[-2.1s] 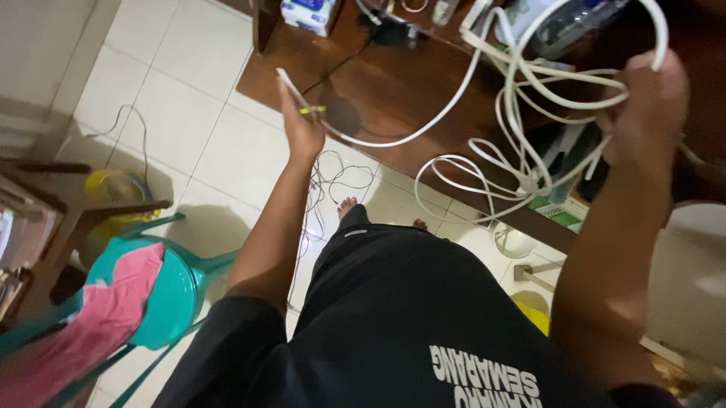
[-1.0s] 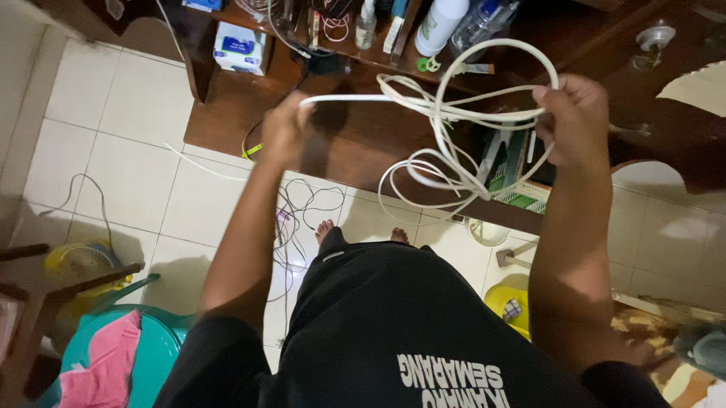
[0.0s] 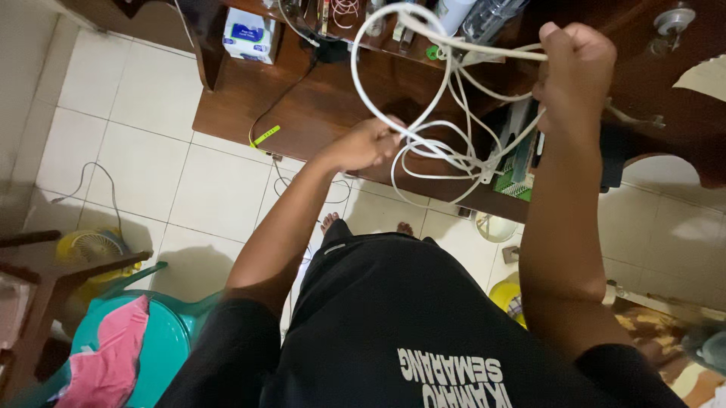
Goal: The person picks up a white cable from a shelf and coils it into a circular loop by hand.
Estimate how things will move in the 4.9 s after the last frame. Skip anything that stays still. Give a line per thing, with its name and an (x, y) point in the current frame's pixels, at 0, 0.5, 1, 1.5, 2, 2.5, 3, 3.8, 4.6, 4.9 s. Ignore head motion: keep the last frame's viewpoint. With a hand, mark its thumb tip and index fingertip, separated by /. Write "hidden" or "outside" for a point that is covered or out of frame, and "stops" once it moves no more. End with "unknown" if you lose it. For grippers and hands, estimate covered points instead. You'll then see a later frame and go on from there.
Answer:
thick white cable: (374, 108) (343, 106) (322, 105) (380, 116) (394, 123) (396, 118) (389, 117) (305, 133) (395, 121) (412, 111)
cream looped cable: (465, 113) (477, 112) (471, 113) (444, 119) (451, 122) (458, 114) (449, 121) (464, 137) (409, 125) (409, 131)
left hand: (402, 139)/(407, 133) (241, 127)/(241, 132) (140, 118)/(147, 138) (296, 128)/(299, 132) (358, 155)/(358, 142) (390, 137)/(395, 136) (397, 132)/(399, 128) (225, 141)/(219, 148) (350, 130)/(356, 135) (370, 123)/(358, 131)
right hand: (552, 29)/(561, 63) (614, 31)/(614, 71) (649, 40)/(639, 68) (471, 83)/(482, 107) (487, 77)/(491, 102) (528, 71)/(529, 104) (516, 93)/(516, 126) (630, 94)/(610, 120) (421, 139)/(441, 95) (436, 96)/(432, 88)

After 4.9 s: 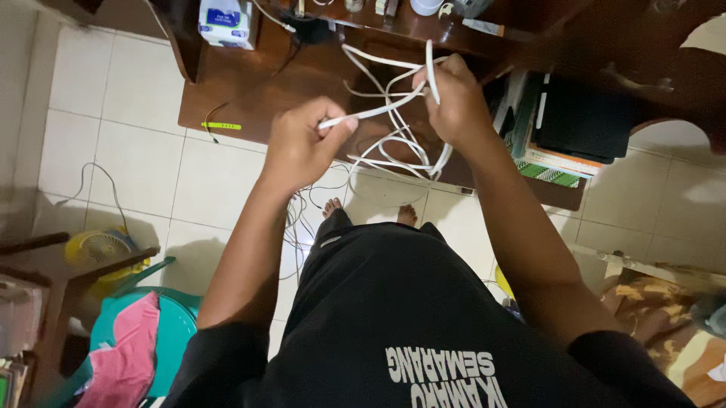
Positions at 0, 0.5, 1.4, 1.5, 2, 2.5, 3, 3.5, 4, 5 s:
thick white cable: (397, 104) (399, 94) (405, 44) (406, 38) (411, 76) (374, 93) (328, 77) (348, 87) (318, 75) (227, 103)
cream looped cable: (397, 125) (382, 122) (406, 118) (398, 118) (396, 122) (393, 131) (390, 112) (387, 131) (377, 131) (374, 116)
left hand: (353, 121)/(341, 129) (388, 124)/(387, 107) (368, 82)/(372, 72) (367, 80)/(371, 72) (380, 80)/(379, 79) (337, 110)/(337, 114) (313, 117)/(324, 122) (310, 88)/(310, 105) (267, 143)/(288, 156) (136, 248)/(140, 256)
right hand: (423, 87)/(418, 79) (398, 99)/(397, 94) (410, 95)/(427, 93) (399, 92)/(405, 83) (408, 51)/(396, 38) (403, 87)/(392, 82) (356, 65)/(364, 67) (380, 96)/(388, 101) (392, 18)/(397, 30) outside

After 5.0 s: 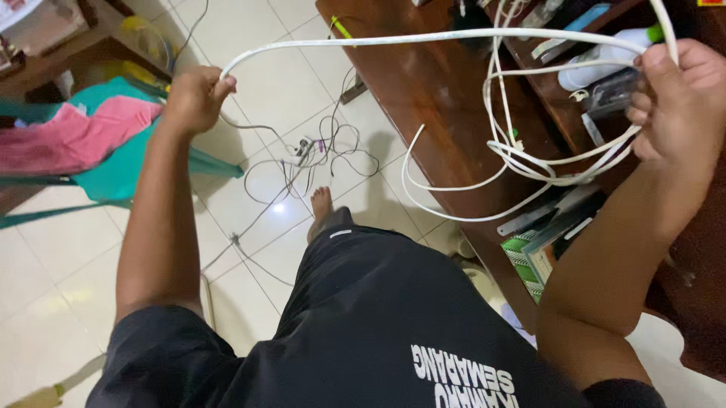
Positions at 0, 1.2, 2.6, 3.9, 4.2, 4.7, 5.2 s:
thick white cable: (431, 36) (536, 98) (486, 77) (518, 76) (493, 58) (446, 66) (536, 40)
cream looped cable: (516, 142) (528, 155) (462, 117) (498, 150) (503, 159) (510, 183) (497, 160)
left hand: (236, 79)/(230, 87) (467, 64)/(458, 89) (478, 124)/(473, 72) (473, 38)/(463, 38) outside/(405, 2) outside (431, 58)/(438, 72)
right hand: (648, 51)/(639, 66) (583, 120)/(587, 130) (525, 61)/(535, 40) (548, 122)/(548, 117) (565, 133)/(565, 125) (584, 143)/(581, 153) (638, 91)/(621, 116)

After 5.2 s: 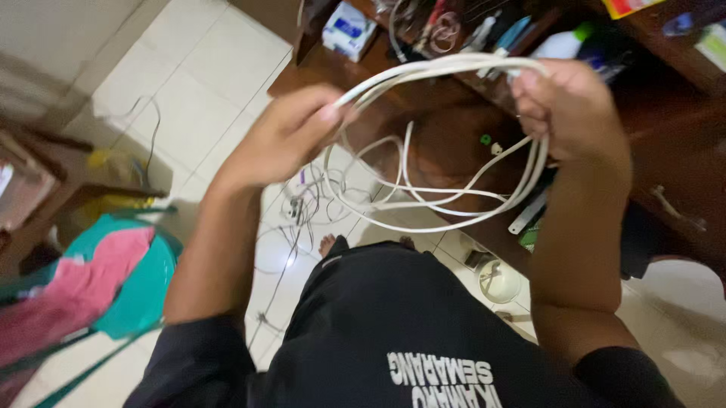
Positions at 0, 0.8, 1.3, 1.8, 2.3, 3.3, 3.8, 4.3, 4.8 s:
thick white cable: (420, 66) (383, 56) (374, 79) (387, 19) (439, 19) (402, 69) (437, 38) (228, 8) (145, 65)
cream looped cable: (437, 170) (412, 162) (451, 157) (444, 125) (435, 140) (419, 148) (448, 135) (453, 135) (447, 147)
left hand: (333, 112)/(347, 119) (246, 41)/(258, 67) (226, 122)/(241, 142) (367, 53)/(406, 82) outside/(368, 18) (360, 112)/(367, 122) (383, 45)/(391, 73) (201, 25)/(230, 61) (127, 65)/(167, 99)
right hand: (527, 74)/(523, 99) (496, 103)/(486, 113) (536, 93)/(526, 108) (506, 69)/(501, 102) (496, 79)/(494, 103) (494, 90)/(490, 110) (502, 89)/(472, 81) (518, 94)/(495, 91) (476, 120)/(467, 122)

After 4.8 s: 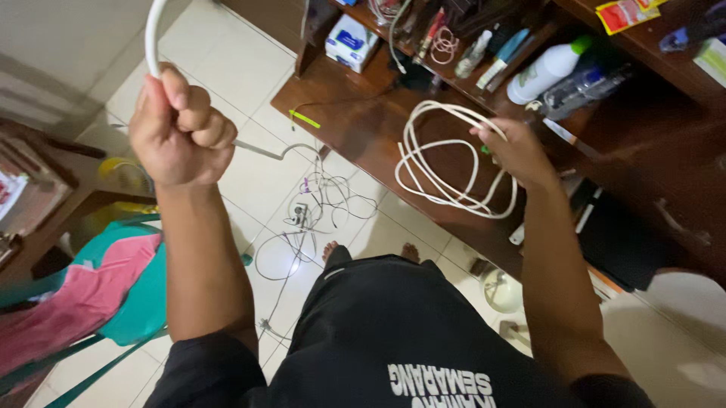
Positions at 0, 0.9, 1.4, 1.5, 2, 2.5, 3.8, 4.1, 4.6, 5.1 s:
thick white cable: (159, 79) (344, 110) (451, 165) (456, 164) (458, 132) (438, 77) (413, 151) (413, 159) (403, 112) (400, 140)
cream looped cable: (454, 159) (435, 170) stops
left hand: (142, 80)/(179, 112) (315, 156)/(330, 174) (385, 200)/(383, 202) (377, 194)/(378, 193) (422, 115)/(421, 56) unknown
right hand: (482, 132)/(474, 134) (455, 120)/(413, 112) (535, 42)/(513, 58) (571, 29)/(542, 49) (473, 111)/(462, 133) (470, 106)/(464, 129) (422, 132)/(425, 153) (423, 139)/(425, 160) (427, 141)/(424, 158) (421, 138)/(416, 155)

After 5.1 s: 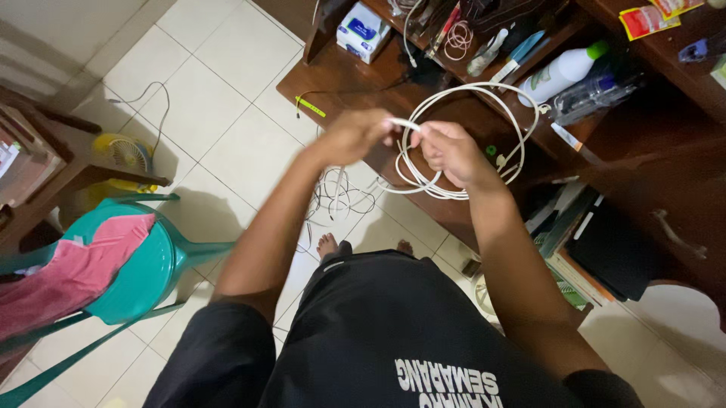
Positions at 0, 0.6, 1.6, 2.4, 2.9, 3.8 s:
thick white cable: (408, 125) (382, 99) (374, 39) (375, 6) (410, 57) (353, 41)
left hand: (387, 126)/(388, 124) (316, 98)/(325, 115) (280, 17)/(285, 37) (280, 101)/(270, 81) (390, 55)/(387, 57) (54, 40)/(77, 54)
right hand: (429, 124)/(423, 141) (446, 116)/(448, 135) (465, 66)/(467, 91) (465, 59)/(467, 80) (436, 63)/(440, 86) (488, 64)/(487, 89)

